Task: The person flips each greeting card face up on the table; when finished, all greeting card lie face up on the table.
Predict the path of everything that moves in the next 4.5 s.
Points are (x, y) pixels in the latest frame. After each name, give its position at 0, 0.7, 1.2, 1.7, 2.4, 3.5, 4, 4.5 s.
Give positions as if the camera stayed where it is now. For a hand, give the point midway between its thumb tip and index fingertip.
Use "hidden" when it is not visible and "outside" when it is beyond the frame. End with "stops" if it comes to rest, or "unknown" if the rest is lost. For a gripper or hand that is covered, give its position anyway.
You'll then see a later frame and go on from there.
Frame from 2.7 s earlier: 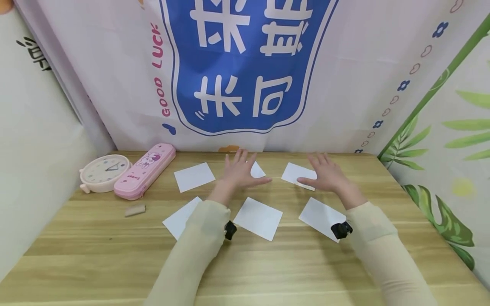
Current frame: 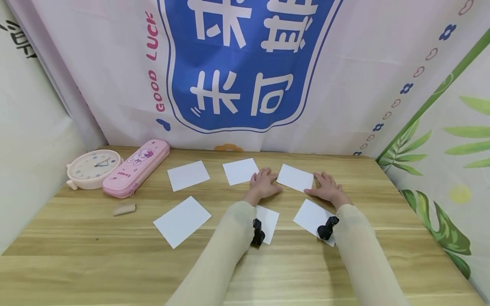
white greeting card with pink blossoms: (295, 178) (294, 177) (294, 178) (293, 175) (289, 169) (290, 179) (292, 174) (295, 169)
left hand: (273, 180) (270, 179) (271, 177) (270, 174) (265, 166) (268, 168) (268, 170) (275, 170)
right hand: (303, 181) (301, 181) (301, 180) (302, 174) (299, 166) (304, 172) stops

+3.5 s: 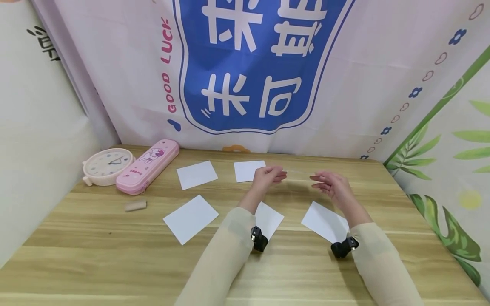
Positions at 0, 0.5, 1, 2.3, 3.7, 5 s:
white greeting card with pink blossoms: (299, 178) (300, 174) (303, 169) (293, 178) (299, 178) (304, 178)
left hand: (275, 169) (276, 171) (282, 171) (275, 175) (278, 181) (232, 162)
right hand: (311, 174) (312, 174) (312, 174) (303, 176) (307, 180) (264, 160)

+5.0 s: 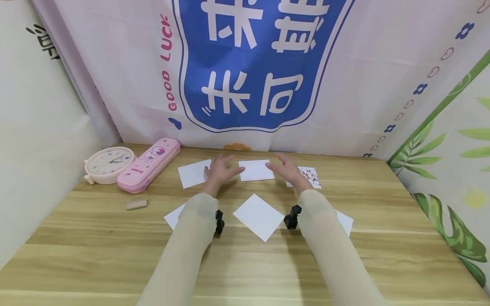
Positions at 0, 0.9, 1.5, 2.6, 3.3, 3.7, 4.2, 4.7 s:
left hand: (233, 161) (231, 173) (231, 175) (226, 161) (226, 163) (225, 165) (227, 167) (234, 167)
right hand: (265, 158) (258, 175) (258, 175) (259, 164) (261, 164) (260, 169) (261, 170) (257, 169)

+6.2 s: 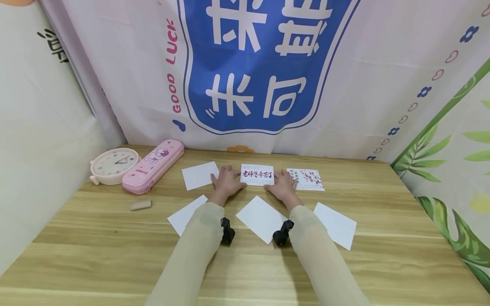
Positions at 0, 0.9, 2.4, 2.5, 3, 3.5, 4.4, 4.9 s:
left hand: (237, 178) (239, 178) (188, 161) (185, 163) (181, 174) (180, 178) (177, 183) (179, 184)
right hand: (263, 179) (265, 179) (225, 160) (219, 164) (205, 178) (204, 182) stops

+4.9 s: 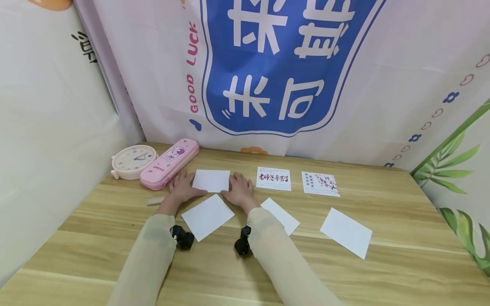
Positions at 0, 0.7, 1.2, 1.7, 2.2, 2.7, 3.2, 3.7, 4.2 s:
white greeting card reading 桃李满天下: (211, 180) (212, 180) (214, 174) (216, 168) (218, 165) (222, 168) (224, 168) (222, 168) (230, 168)
left hand: (193, 182) (194, 180) (193, 172) (193, 168) (195, 166) (195, 167) (198, 169) (205, 173) (210, 171)
right hand: (219, 182) (221, 181) (224, 172) (227, 166) (230, 163) (233, 166) (234, 168) (226, 176) (235, 173)

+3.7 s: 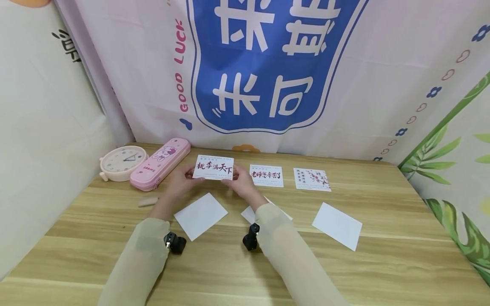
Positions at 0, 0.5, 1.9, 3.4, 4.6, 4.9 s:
white greeting card reading 桃李满天下: (214, 167) (221, 167) (222, 172) (224, 173) stops
left hand: (196, 172) (201, 170) (202, 176) (200, 170) (218, 157) (237, 165)
right hand: (217, 175) (227, 172) (229, 176) (231, 174) (268, 157) (292, 169)

